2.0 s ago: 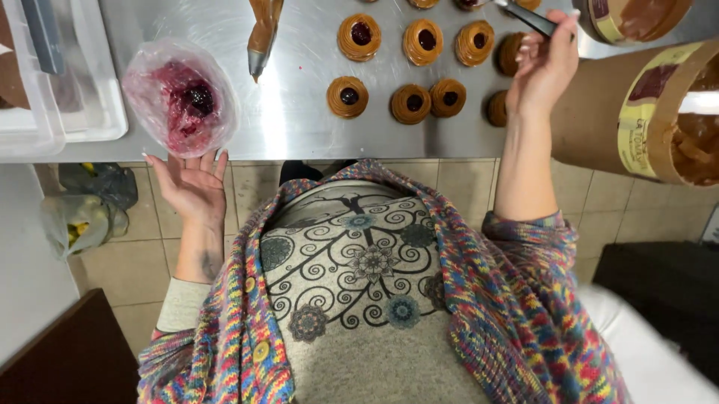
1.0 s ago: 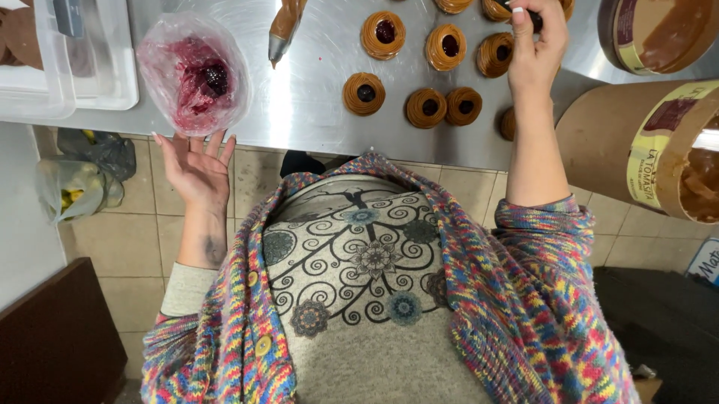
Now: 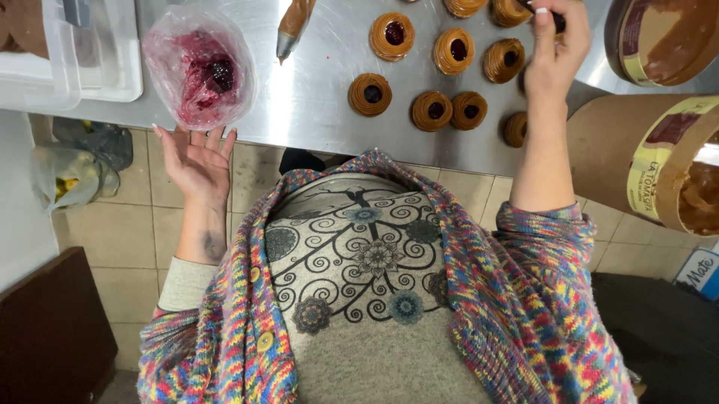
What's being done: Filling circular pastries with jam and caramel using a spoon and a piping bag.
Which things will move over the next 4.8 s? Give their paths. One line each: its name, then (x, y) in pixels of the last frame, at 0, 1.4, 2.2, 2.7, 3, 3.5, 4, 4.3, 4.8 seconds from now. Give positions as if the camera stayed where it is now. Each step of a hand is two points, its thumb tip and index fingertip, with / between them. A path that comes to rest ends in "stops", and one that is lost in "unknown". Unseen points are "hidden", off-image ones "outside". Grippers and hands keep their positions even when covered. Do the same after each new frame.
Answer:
black-handled metal spoon: (530, 4) (335, 50) (276, 78) (281, 77) (305, 66) outside (559, 5) (555, 5) (548, 11)
plastic-lined tub of red jam: (201, 68) (204, 88) (224, 83) (218, 84) (222, 80) (192, 69) stops
left hand: (153, 130)/(188, 106) (158, 125)/(197, 97) (197, 112)/(223, 92) (189, 113)/(220, 88) (187, 116)/(220, 93) (152, 125)/(197, 101) stops
right hand: (536, 8)/(534, 10) (410, 35)/(391, 35) (328, 66)/(312, 71) (336, 70)/(317, 74) (365, 61)/(344, 64) (642, 25)/(613, 13) (591, 24)/(584, 19) (587, 24)/(579, 20) (586, 34)/(577, 30)

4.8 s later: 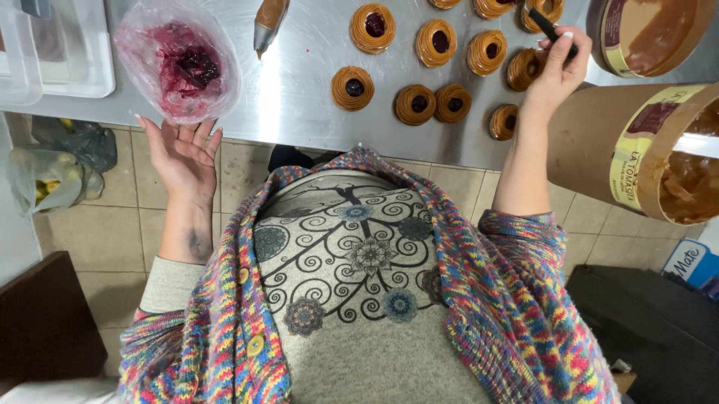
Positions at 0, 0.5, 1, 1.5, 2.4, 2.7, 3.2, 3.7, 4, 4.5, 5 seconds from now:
black-handled metal spoon: (535, 15) (564, 11) (328, 39) (241, 72) (274, 59) (279, 61) (288, 66) (359, 39) (561, 36) (569, 35) (572, 43)
plastic-lined tub of red jam: (180, 63) (180, 63) (202, 77) (203, 69) (221, 60) (217, 59) (202, 63) (163, 44) stops
left hand: (138, 120)/(183, 101) (136, 122)/(179, 100) (155, 108)/(193, 83) (154, 99)/(181, 77) (156, 72)/(193, 52) (142, 77)/(171, 46) (96, 81)/(150, 40) (99, 102)/(147, 79) (86, 98)/(141, 75) stops
right hand: (571, 37)/(562, 33) (604, 52)/(590, 38) (391, 30)/(379, 26) (279, 88)/(274, 78) (322, 59)/(303, 57) (328, 62)/(310, 60) (338, 63)/(318, 60) (423, 54)/(402, 49) (582, 63)/(574, 43) (584, 46)/(579, 37) (582, 44)/(577, 39)

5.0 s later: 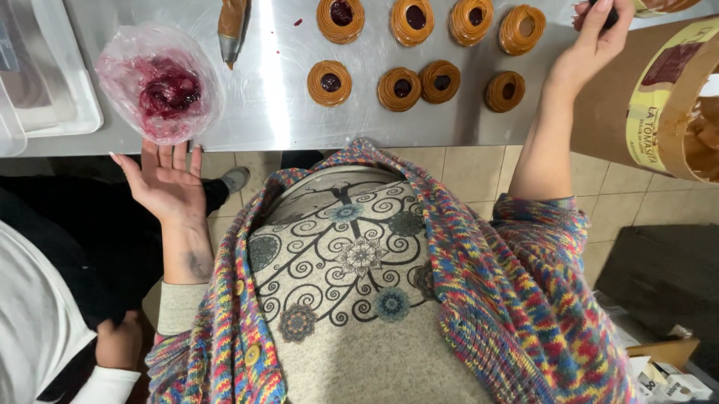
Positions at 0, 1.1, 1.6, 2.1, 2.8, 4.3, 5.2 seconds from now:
black-handled metal spoon: (595, 4) (586, 1) outside outside outside (274, 105) (276, 103)
plastic-lined tub of red jam: (162, 86) (162, 86) (162, 86) (162, 86) (162, 86) (233, 99) (235, 104)
left hand: (111, 160)/(156, 124) (116, 156)/(162, 123) (122, 154)/(166, 121) (121, 153)/(165, 121) (133, 166)/(162, 140) (191, 137)/(203, 109) (187, 149)/(203, 123)
right hand: (608, 3)/outside (601, 10)/(598, 2) (597, 14)/(593, 6) (607, 17)/(605, 7) outside (319, 89)/(306, 95) (322, 85)/(310, 88)

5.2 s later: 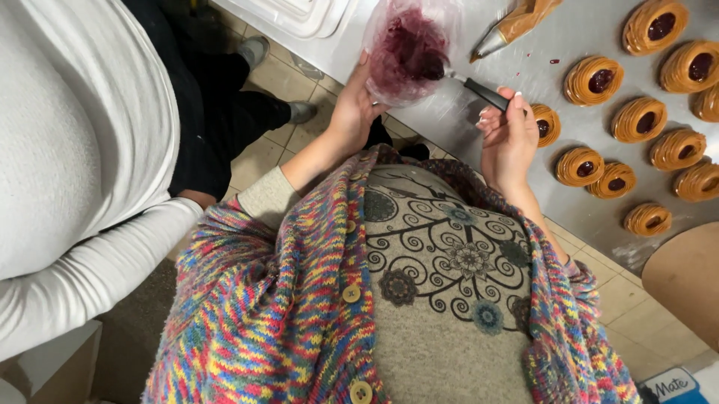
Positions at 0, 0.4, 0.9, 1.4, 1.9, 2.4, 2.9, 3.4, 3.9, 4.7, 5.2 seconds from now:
black-handled metal spoon: (464, 82) (459, 83) (455, 82) (455, 89) (456, 88) (462, 74) (504, 44) (577, 62) (636, 80) (670, 175) (660, 166)
plastic-lined tub of red jam: (410, 50) (407, 51) (407, 49) (405, 51) (403, 46) (401, 47) outside stops
left hand: (364, 62)/(383, 47) (356, 63)/(389, 51) (359, 61)/(390, 46) (353, 56)/(389, 37) (342, 50)/(378, 31) (341, 71)/(368, 57) (325, 62)/(346, 56) outside outside (396, 51)/outside (415, 61)/outside
right hand: (522, 100)/(504, 93) (511, 103)/(498, 96) (506, 102)/(489, 96) (507, 107)/(490, 102) (509, 108)/(492, 102) (516, 98)/(498, 91) (576, 74)/(543, 66) (646, 108)/(609, 108) (686, 139)/(653, 137) (716, 241)/(700, 212) (674, 211)/(672, 197)

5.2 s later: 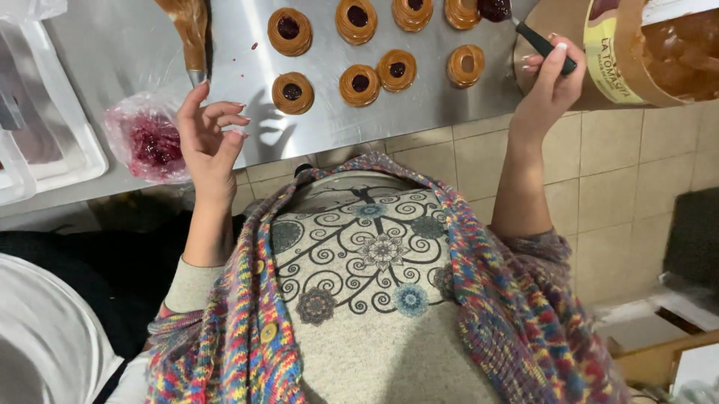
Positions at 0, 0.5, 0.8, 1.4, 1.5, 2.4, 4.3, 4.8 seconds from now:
black-handled metal spoon: (520, 27) (519, 11) (522, 16) (512, 24) (512, 23) (516, 20) (488, 5) outside
left hand: (241, 133)/(204, 92) (235, 142)/(208, 107) (225, 141)/(200, 111) (225, 145)/(203, 115) (226, 144)/(204, 115) (226, 145)/(211, 120) unknown
right hand: (566, 50)/(556, 40) (559, 16)/(554, 12) (558, 14)/(552, 15) (545, 19)/(540, 21) (544, 21)/(538, 19) (538, 19)/(534, 21) (517, 12)/(512, 12) outside

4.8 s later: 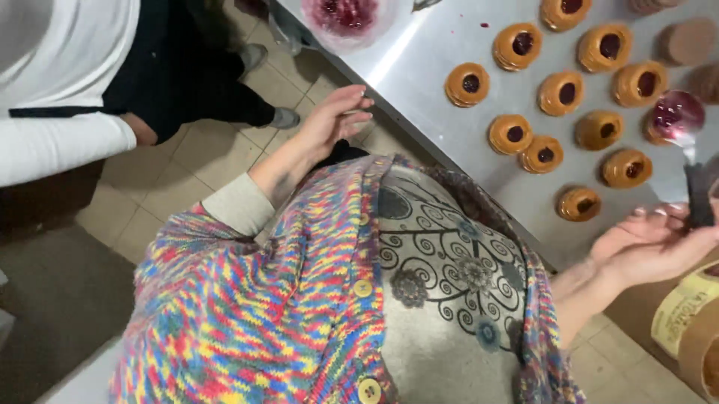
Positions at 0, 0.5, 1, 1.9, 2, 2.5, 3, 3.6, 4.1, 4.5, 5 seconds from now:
black-handled metal spoon: (692, 166) (445, 105) (438, 92) (427, 98) (433, 94) (419, 91) (417, 85) (429, 91) (427, 97) (436, 89) (445, 91)
plastic-lined tub of red jam: (351, 13) (351, 13) (398, 62) (398, 58) (401, 61) (405, 71) (402, 58) (402, 65) (408, 65) (412, 62) (411, 54)
left hand: (354, 95)/(363, 86) (330, 63)/(337, 53) (362, 104)/(345, 51) (364, 84)/(364, 79) (358, 83)/(360, 78) (377, 64)/(382, 73) (367, 18)/(400, 25) (359, 42)/(387, 46) (351, 46)/(390, 56) (382, 66)/(402, 56) (385, 48)/(403, 36)
right hand: outside/(699, 210) (495, 133)/(487, 121) (479, 115)/(474, 108) (461, 119)/(458, 112) (466, 118)/(464, 111) (451, 119)/(450, 107) (445, 118)/(446, 102) (464, 125)/(460, 111) (463, 130)/(459, 115) (475, 128)/(471, 113) (482, 130)/(475, 114)

